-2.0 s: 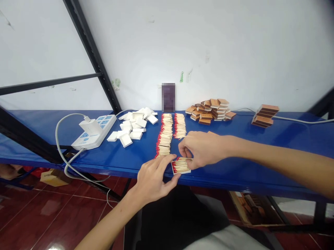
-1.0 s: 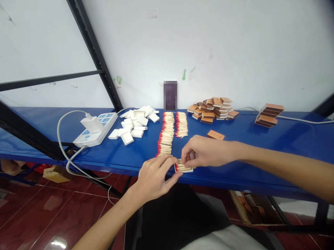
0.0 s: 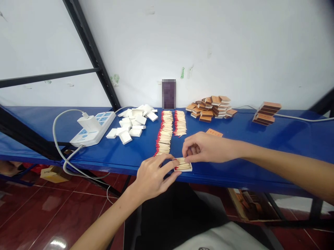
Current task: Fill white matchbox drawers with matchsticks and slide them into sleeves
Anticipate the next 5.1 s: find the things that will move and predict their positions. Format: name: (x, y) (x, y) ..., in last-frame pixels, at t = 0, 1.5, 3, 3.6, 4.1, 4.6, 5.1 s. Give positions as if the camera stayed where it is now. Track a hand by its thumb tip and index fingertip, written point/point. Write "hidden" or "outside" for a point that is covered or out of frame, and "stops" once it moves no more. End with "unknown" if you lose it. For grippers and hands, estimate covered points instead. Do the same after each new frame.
white matchbox drawer: (183, 165) (176, 170) hidden hidden hidden hidden hidden
orange matchbox sleeve: (214, 133) (185, 167) (266, 112) stops
white matchbox drawer: (125, 138) (125, 138) (125, 138) (125, 138) (129, 137) (145, 139) (188, 168)
orange matchbox sleeve: (207, 113) (207, 113) (207, 113) (207, 113) (206, 113) (204, 129) (207, 129)
left hand: (178, 172)/(179, 164) (184, 184)/(178, 156) unknown
right hand: (186, 161)/(187, 161) (190, 176)/(188, 168) (267, 118)/(263, 115) (250, 118)/(245, 115) (206, 116)/(204, 115) (206, 132)/(202, 131) (185, 136)/(183, 132)

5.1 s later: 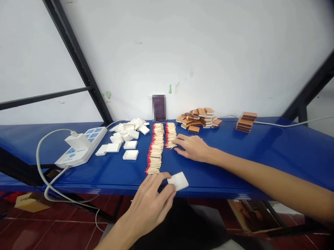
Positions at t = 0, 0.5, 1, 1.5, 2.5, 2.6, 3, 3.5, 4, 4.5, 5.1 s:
left hand: (170, 191)/(174, 190) (168, 186)/(170, 170) stops
right hand: (175, 148)/(174, 144) (174, 148)/(174, 149) (176, 150)/(176, 151) (177, 152)/(177, 154) (173, 150)/(173, 151) (173, 150)/(174, 151) (174, 152)/(175, 153) (176, 151)/(177, 154) (174, 148)/(175, 151) stops

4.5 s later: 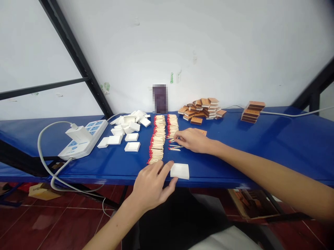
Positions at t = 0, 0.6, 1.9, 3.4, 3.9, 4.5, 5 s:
right hand: (176, 140)/(177, 141) (176, 141)/(177, 143) (176, 144)/(177, 146) (177, 142)/(178, 145) (181, 146)/(182, 149) (178, 140)/(175, 141) (180, 142)/(178, 143)

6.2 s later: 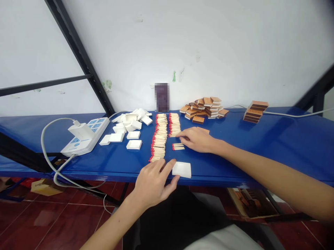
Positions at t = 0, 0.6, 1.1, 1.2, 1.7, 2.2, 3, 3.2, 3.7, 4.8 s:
bunch of red-tipped matchsticks: (178, 147) (178, 147) (178, 147) (178, 146) (178, 146) (178, 147) (182, 149) (180, 147) (181, 148) (176, 166)
right hand: (182, 139)/(176, 138) (183, 138)/(177, 138) (179, 140)/(179, 143) (179, 141)/(176, 142) (177, 149)/(176, 145) (180, 149)/(178, 146) (182, 153)/(183, 148) (185, 151)/(185, 148) (186, 151)/(186, 149) (183, 170)/(187, 166)

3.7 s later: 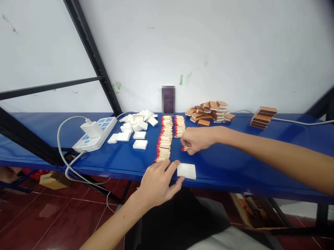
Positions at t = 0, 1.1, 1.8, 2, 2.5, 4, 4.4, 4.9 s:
bunch of red-tipped matchsticks: (186, 149) (181, 167) (184, 170) (184, 170) (182, 169) (184, 173) stops
left hand: (181, 177)/(180, 164) (180, 174)/(178, 165) (181, 175)/(178, 164) (181, 175)/(178, 165) (180, 175)/(180, 164) (181, 176)/(183, 170) stops
right hand: (191, 153)/(191, 151) (188, 171)/(193, 168) (192, 170)/(195, 174) (193, 168)/(190, 174) (193, 172)/(196, 177) (182, 138)/(182, 139) (183, 140)/(184, 142) (183, 141)/(179, 142)

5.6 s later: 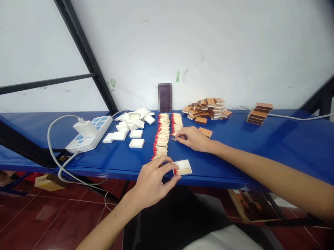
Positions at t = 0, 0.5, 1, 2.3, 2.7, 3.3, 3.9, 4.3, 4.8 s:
left hand: (178, 175)/(179, 170) (178, 175)/(179, 170) (177, 174)/(179, 170) (177, 175)/(179, 170) (177, 174)/(179, 170) (177, 175)/(177, 162) stops
right hand: (176, 139)/(178, 142) (179, 137)/(178, 139) (178, 137)/(177, 139) (180, 136)/(179, 138) (181, 138)/(180, 141) (181, 136)/(175, 137) (181, 137)/(177, 138) stops

